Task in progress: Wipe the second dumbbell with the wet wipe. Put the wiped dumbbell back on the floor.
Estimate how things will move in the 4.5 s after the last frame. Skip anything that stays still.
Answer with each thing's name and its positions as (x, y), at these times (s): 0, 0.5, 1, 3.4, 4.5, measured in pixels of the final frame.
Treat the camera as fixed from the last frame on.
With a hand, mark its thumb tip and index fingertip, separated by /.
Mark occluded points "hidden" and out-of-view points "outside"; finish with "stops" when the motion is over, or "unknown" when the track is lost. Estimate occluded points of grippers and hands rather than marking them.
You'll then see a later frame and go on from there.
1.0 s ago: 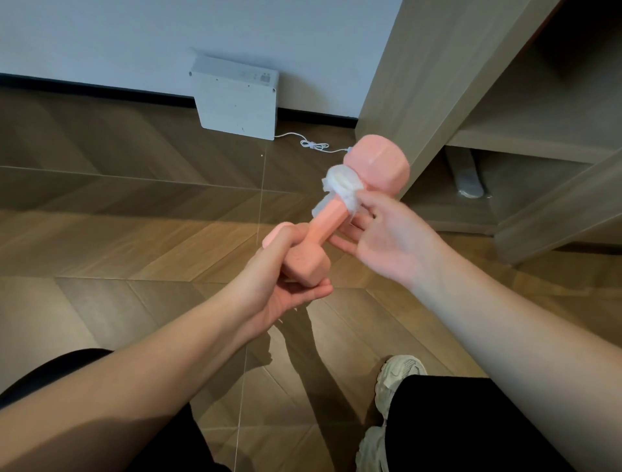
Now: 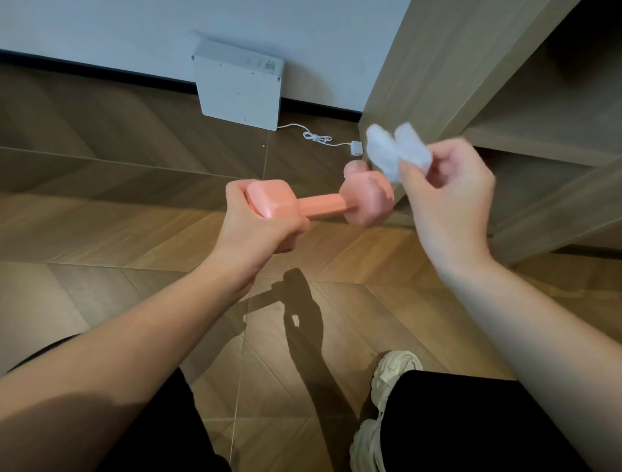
pink dumbbell: (322, 205) (323, 224) (306, 220) (334, 190) (312, 108)
white wet wipe: (397, 151) (338, 203) (336, 212) (345, 191) (283, 155)
left hand: (306, 218)/(267, 183) (305, 236)/(270, 198) (285, 222)/(265, 218) (328, 213)/(324, 216) (271, 159)/(262, 158)
right hand: (408, 165)/(412, 162) (370, 225)/(347, 212) (366, 231)/(338, 212) (331, 179)/(342, 183) (279, 142)/(266, 136)

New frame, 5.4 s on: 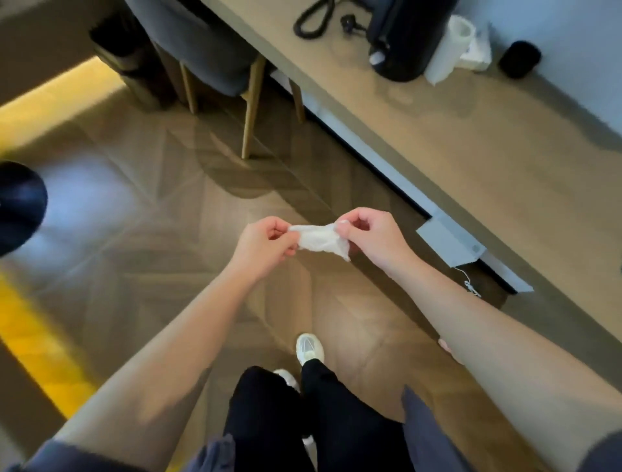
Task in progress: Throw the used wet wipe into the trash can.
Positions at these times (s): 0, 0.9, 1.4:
white wet wipe: (321, 239) outside outside
left hand: (294, 238)/(293, 238) outside outside
right hand: (340, 226)/(337, 229) outside outside

